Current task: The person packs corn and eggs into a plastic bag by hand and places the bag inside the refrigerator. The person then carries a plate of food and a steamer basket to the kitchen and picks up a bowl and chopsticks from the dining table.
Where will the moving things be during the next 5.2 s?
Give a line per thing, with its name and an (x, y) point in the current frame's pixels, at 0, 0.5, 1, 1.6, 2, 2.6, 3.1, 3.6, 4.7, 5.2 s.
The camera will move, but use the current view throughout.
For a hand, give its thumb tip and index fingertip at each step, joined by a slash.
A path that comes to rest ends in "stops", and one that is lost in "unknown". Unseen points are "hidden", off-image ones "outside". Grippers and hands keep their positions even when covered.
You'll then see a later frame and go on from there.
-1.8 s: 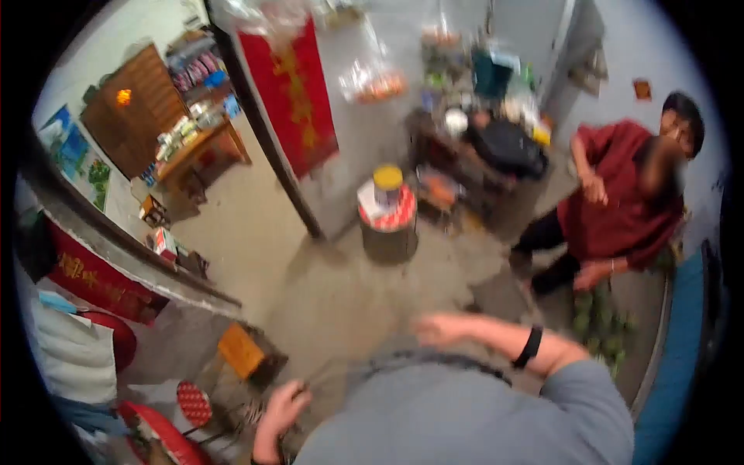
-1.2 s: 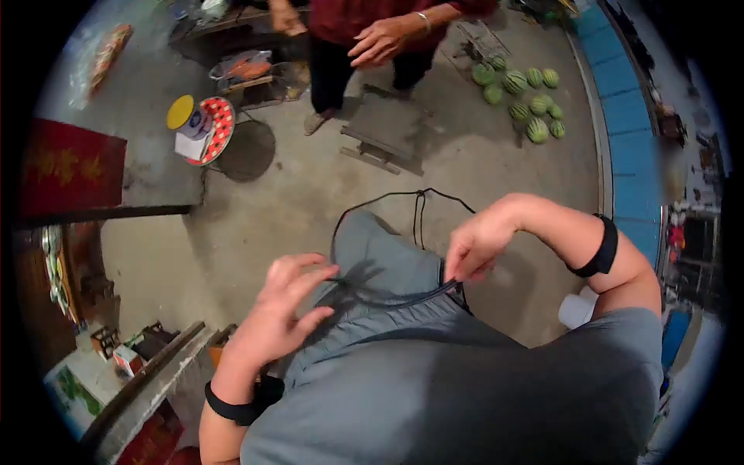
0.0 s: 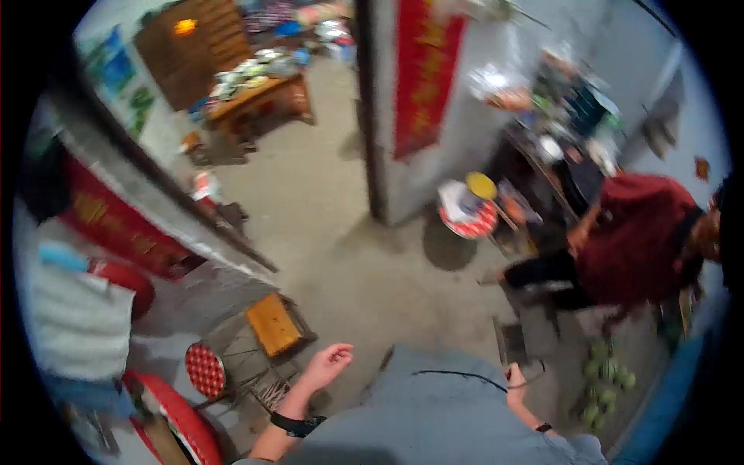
white plate of dark green vegetables: (229, 92) (229, 92) (229, 92) (229, 92) (229, 92) (229, 92) (229, 92) (229, 92) (233, 74) (244, 63)
metal steamer basket: (282, 67) (282, 67) (282, 67) (282, 67) (282, 67) (282, 67) (282, 67) (282, 67) (276, 55) (254, 69)
left hand: (348, 359)/(350, 350) (295, 331)/(295, 323) (265, 244)/(268, 238) (221, 143)/(225, 138) (225, 108)/(228, 106) (208, 100)/(210, 99) (222, 73)/(222, 72) (230, 98)/(229, 101) (225, 79)/(227, 80) (231, 66)/(238, 63)
right hand: (509, 375)/(507, 377) (474, 331)/(470, 327) (417, 234)/(419, 239) (346, 165)/(358, 162) (321, 124)/(323, 125) (283, 80)/(284, 84) (292, 63)/(299, 64) (290, 65)/(296, 70) (279, 60)/(284, 61) (244, 84)/(251, 85)

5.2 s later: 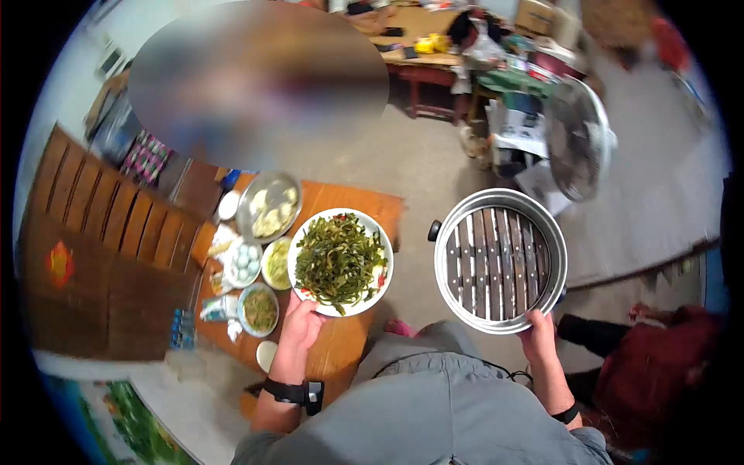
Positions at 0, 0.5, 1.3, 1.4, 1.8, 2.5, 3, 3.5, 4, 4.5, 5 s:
white plate of dark green vegetables: (341, 262) (329, 272) (409, 154) (444, 145) (629, 99) hidden hidden (686, 107) (655, 83) (569, 82) (575, 82)
metal steamer basket: (500, 260) (421, 385) (446, 389) (457, 387) (474, 382) (659, 331) (654, 381) (599, 399) (598, 410) (565, 401) (612, 403)
left hand: (314, 304)/(308, 275) (284, 281)/(308, 251) (356, 147)/(400, 134) (385, 136)/(423, 126) (414, 92)/(505, 82) unknown
right hand: (527, 313)/(528, 297) (413, 429)/(440, 416) (408, 448)/(422, 433) (417, 444)/(431, 427) (430, 439)/(452, 420) (616, 399)/(618, 381) (601, 435)/(606, 416) (550, 437)/(552, 427) (541, 451)/(554, 440) (514, 447)/(529, 433) (582, 449)/(589, 431)

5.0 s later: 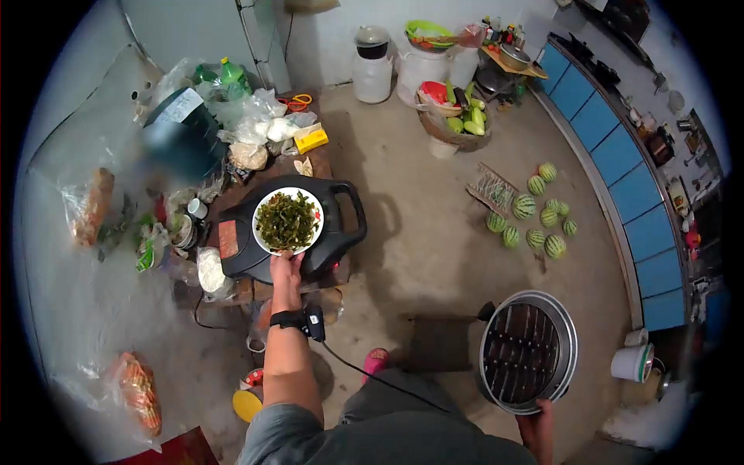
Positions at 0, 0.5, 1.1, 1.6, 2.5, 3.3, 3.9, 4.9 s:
white plate of dark green vegetables: (287, 221) (281, 220) (269, 196) stops
metal steamer basket: (527, 352) (528, 333) (614, 380) (623, 377) (702, 285) (718, 249) hidden hidden
left hand: (288, 244)/(281, 234) (287, 237)/(275, 237) (568, 374)/(567, 362) (584, 315)/(583, 315) (691, 235)/(686, 240) (715, 228)/(712, 231) (725, 259)/(723, 264) unknown
right hand: (535, 394)/(532, 375) (545, 383)/(538, 366) (612, 425)/(609, 414) (609, 423)/(606, 416) (703, 312)/(699, 311) (724, 267)/(720, 273) unknown

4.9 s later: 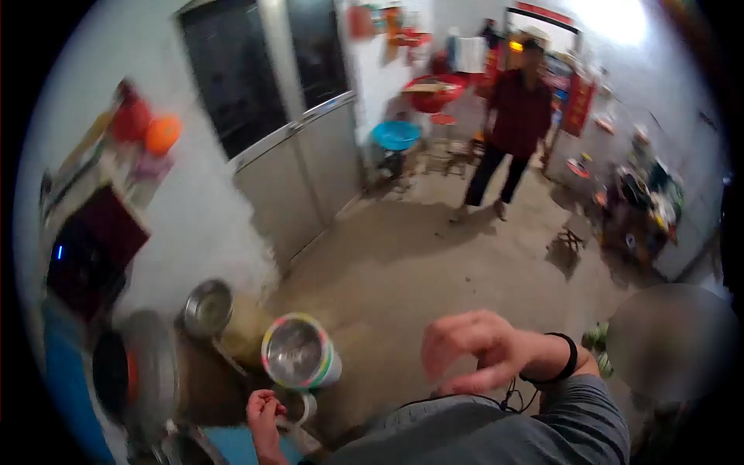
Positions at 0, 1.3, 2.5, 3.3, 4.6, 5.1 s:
left hand: (273, 399)/(272, 393) (525, 148)/(525, 147) (524, 89)/(524, 89) (531, 73)/(531, 74) (533, 66)/(533, 67) (523, 75)/(522, 75)
right hand: (443, 385)/(437, 378) (603, 133)/(599, 137) (559, 93)/(559, 95) (552, 78)/(552, 80) (564, 56)/(565, 54) (557, 57)/(557, 55)

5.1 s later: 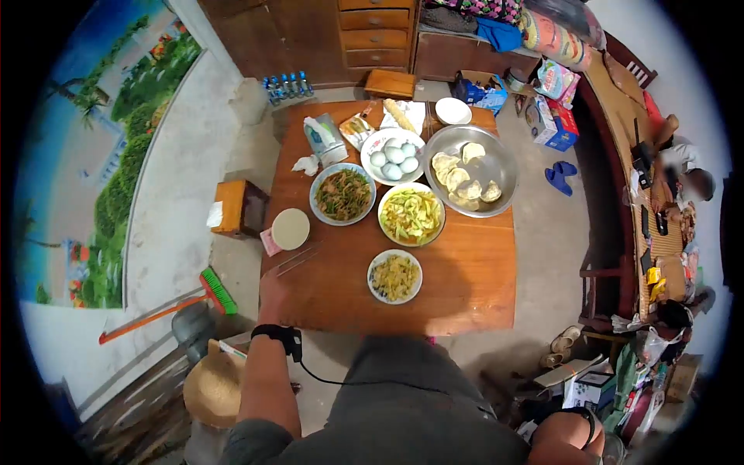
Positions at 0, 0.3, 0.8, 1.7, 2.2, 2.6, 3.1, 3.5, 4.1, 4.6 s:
pair of metal chopsticks: (293, 260) (293, 260) (323, 273) (529, 245) (544, 200) (568, 171) (503, 158) (491, 148) (465, 137) (449, 131)
pair of metal chopsticks: hidden (427, 118) (427, 118) (427, 118) (427, 118) (427, 118) (427, 118) (427, 118) (414, 117) (447, 126)
left hand: (282, 280)/(280, 270) (288, 279)/(285, 263) (316, 292)/(313, 289) (546, 260)/(548, 257) (556, 202)/(556, 198) (572, 166)/(571, 164) (502, 150)/(501, 147) (491, 136)/(486, 136) (465, 123)/(461, 122) (447, 119)/(445, 119)
right hand: outside (448, 363)/(441, 347) (516, 345)/(514, 334) (644, 302)/(644, 302) (641, 203)/(638, 200) (603, 140)/(599, 140) (495, 91)/(490, 90) (427, 104)/(420, 104) (420, 111)/(418, 110) (426, 108)/(414, 109)

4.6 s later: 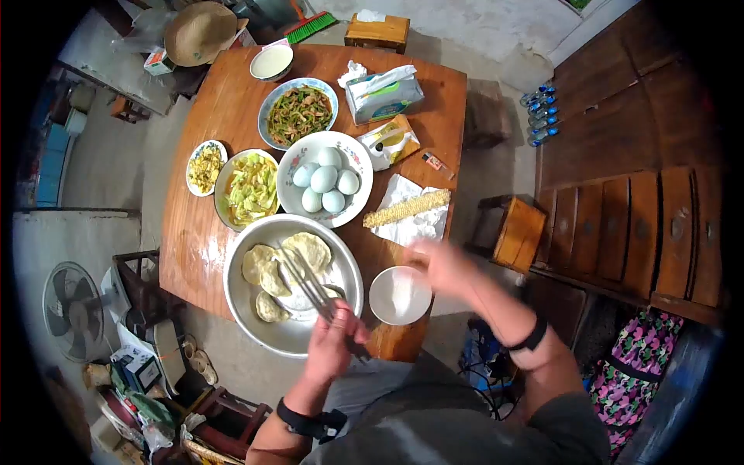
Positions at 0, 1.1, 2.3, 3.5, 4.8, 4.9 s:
pair of metal chopsticks: (324, 306) (248, 348) (171, 415) (219, 271) (190, 271) (184, 274)
pair of metal chopsticks: (317, 305) (245, 350) (170, 416) (215, 272) (186, 272) (181, 275)
eaten corn cob: (407, 208) (413, 276) hidden hidden hidden hidden
white paper tissue: (412, 216) (428, 324) hidden hidden hidden hidden
empty white bowl: (400, 295) (400, 295) (400, 295) (423, 267) (226, 281) (217, 280)
left hand: (345, 312)/(352, 308) (254, 348)/(259, 341) (174, 415)/(176, 410) (232, 281)/(231, 272) (189, 273)/(204, 271) (182, 272)/(199, 270)
right hand: (404, 281)/(412, 257) (426, 319)/(432, 295) (296, 374)/(300, 376) (428, 280)/(441, 279) (282, 259)/(286, 248) (324, 247)/(327, 236)

